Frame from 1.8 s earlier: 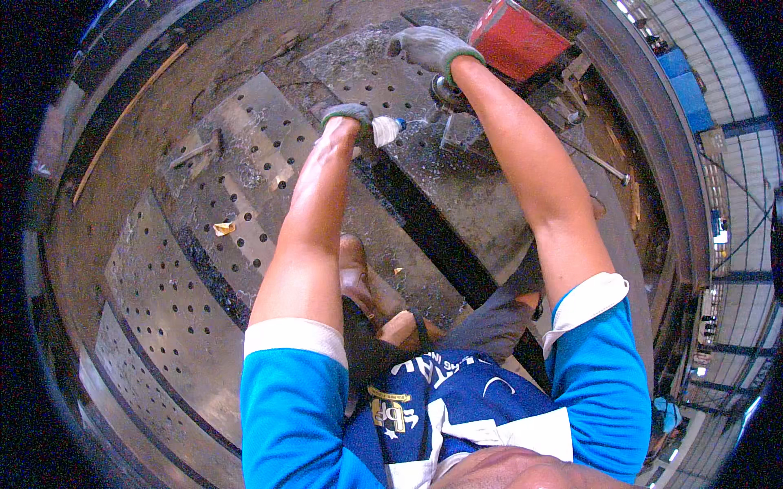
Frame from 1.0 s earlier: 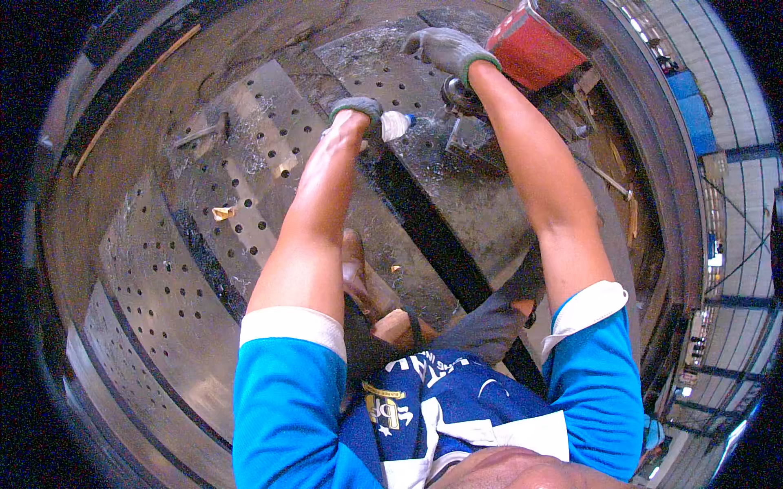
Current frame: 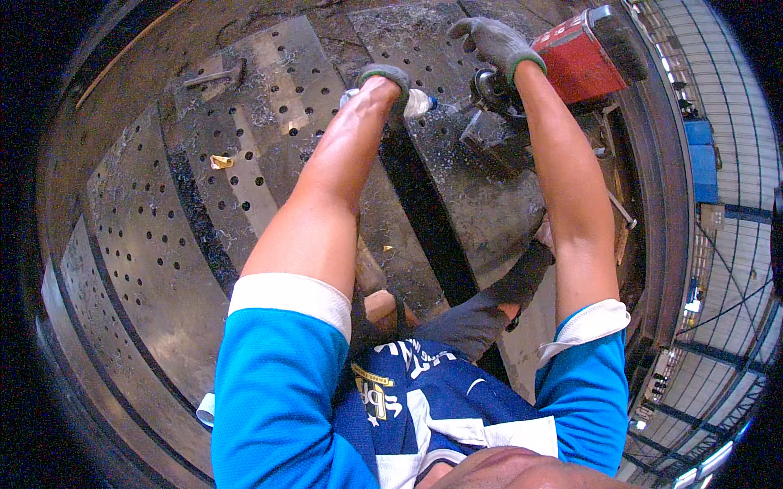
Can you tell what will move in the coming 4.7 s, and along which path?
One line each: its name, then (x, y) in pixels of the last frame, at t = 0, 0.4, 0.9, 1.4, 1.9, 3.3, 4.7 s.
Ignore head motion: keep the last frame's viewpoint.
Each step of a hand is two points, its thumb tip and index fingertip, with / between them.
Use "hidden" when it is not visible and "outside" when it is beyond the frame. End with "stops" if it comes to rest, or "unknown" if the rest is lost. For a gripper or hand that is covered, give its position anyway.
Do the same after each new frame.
clear plastic bottle with blue cap: (411, 103) (413, 103) (421, 106) (442, 104) (426, 111) stops
left hand: (404, 104)/(404, 91) (403, 106)/(403, 93) (401, 110)/(403, 96) (418, 111)/(419, 95) (408, 108)/(408, 96) stops

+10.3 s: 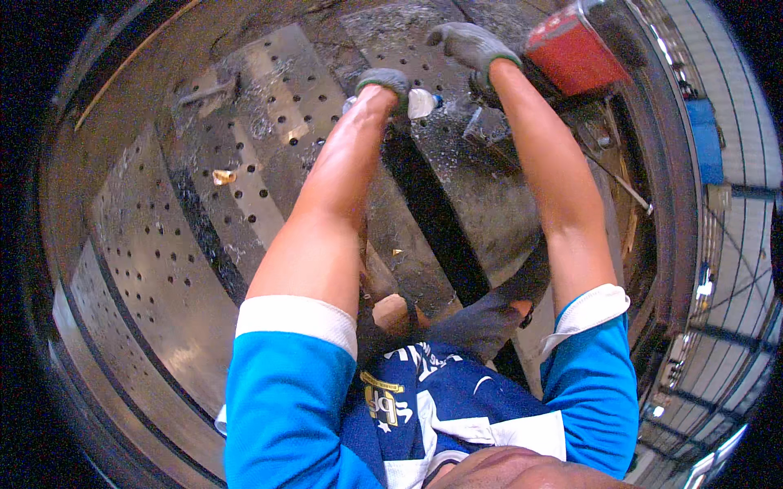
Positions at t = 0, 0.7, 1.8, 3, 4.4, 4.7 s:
right hand: (438, 38)/(425, 35) (418, 29)/(414, 29) (417, 38)/(415, 35) stops

